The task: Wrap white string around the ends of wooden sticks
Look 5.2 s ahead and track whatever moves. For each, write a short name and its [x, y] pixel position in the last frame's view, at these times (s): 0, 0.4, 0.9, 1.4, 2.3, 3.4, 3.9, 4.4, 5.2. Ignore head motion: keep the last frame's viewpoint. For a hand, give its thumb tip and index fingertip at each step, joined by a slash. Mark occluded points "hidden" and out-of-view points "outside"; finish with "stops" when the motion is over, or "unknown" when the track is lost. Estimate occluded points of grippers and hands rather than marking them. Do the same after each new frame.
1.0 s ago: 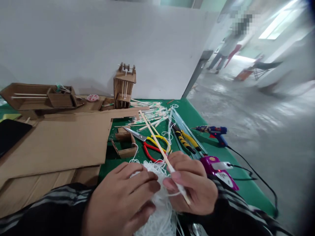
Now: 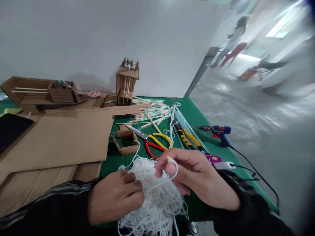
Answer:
wooden stick with string-wrapped end: [169, 160] [161, 174] [154, 184] [162, 166] [161, 171] [165, 166] [167, 168] [157, 180] [157, 174]
tangled pile of white string: [154, 197] [151, 197] [148, 196] [152, 191] [149, 184] [147, 184] [149, 187] stops
left hand: [140, 189]/[139, 199] [136, 201]/[138, 205] [132, 187]/[137, 182] [134, 182]/[140, 180] [133, 179]/[134, 175] [128, 174]/[132, 175] [135, 191]/[138, 192] [137, 188]/[143, 189] [129, 192]/[138, 188]
right hand: [164, 164]/[159, 171] [150, 180]/[155, 187] [153, 186]/[151, 188] [151, 167]/[151, 168] [149, 174]/[146, 177] [149, 165]/[146, 171] [151, 168]/[154, 176] [146, 184]/[142, 180] [153, 179]/[149, 177]

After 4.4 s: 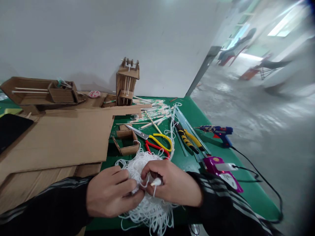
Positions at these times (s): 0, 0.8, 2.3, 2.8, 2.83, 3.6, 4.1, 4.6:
wooden stick with string-wrapped end: [157, 182] [158, 175] [173, 180] [158, 182] [158, 181] [150, 177] [147, 175] [149, 174]
left hand: [137, 190]/[143, 191] [129, 194]/[137, 190] [130, 177]/[137, 182] [132, 179]/[136, 176] [131, 178]/[136, 176] [136, 173]/[137, 176] [137, 174]/[136, 176] [129, 177]/[133, 175]
right hand: [146, 186]/[142, 182] [153, 180]/[149, 179] [161, 179]/[159, 181] [144, 180]/[147, 186] [143, 179]/[147, 184] [140, 178]/[142, 182] [138, 179]/[138, 181] [143, 180]/[143, 179]

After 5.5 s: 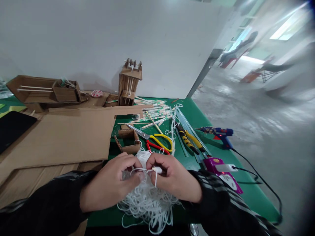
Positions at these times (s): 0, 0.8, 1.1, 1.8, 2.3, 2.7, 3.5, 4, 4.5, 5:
wooden stick with string-wrapped end: [158, 170] [172, 158] [193, 164] [169, 171] [161, 174] hidden hidden [123, 137] [142, 144] [152, 146]
left hand: [143, 173]/[139, 177] [138, 175]/[135, 180] [133, 173]/[129, 179] [138, 172]/[143, 175] [147, 181]/[147, 174] [146, 183]/[150, 182] unknown
right hand: [150, 176]/[150, 174] [163, 159]/[163, 167] [192, 149]/[187, 159] [174, 176]/[157, 168] [154, 177]/[148, 174] [154, 187]/[134, 176] [172, 189]/[166, 195] [176, 195]/[165, 184] [170, 149]/[169, 141] [161, 149]/[158, 149]

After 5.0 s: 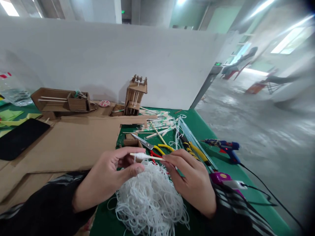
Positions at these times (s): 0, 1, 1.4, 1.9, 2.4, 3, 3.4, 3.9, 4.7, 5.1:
wooden stick with string-wrapped end: [157, 158] [159, 158] [164, 155] [163, 153] [163, 168] [155, 170] stops
tangled pile of white string: [150, 199] [150, 199] [153, 198] [155, 198] [155, 197] [154, 194] stops
left hand: [142, 165]/[145, 151] [140, 165]/[144, 163] [134, 163]/[133, 184] [141, 175]/[127, 197] [141, 171]/[127, 194] [134, 167]/[127, 190] [138, 165]/[143, 160] [137, 163]/[145, 161] [136, 163]/[147, 167] [138, 164]/[146, 164]
right hand: [165, 161]/[162, 161] [168, 162]/[164, 165] [170, 160]/[165, 160] [170, 158]/[168, 158] [165, 167]/[167, 167] [164, 169]/[163, 176] [161, 170]/[160, 172] [160, 168]/[158, 170] [157, 172]/[156, 171] [158, 171]/[156, 170]

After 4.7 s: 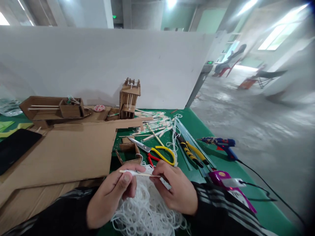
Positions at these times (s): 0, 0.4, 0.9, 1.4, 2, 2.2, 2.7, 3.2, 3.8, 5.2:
left hand: [130, 170]/[143, 172] [133, 171]/[142, 169] [135, 173]/[141, 173] [137, 174]/[142, 175] stops

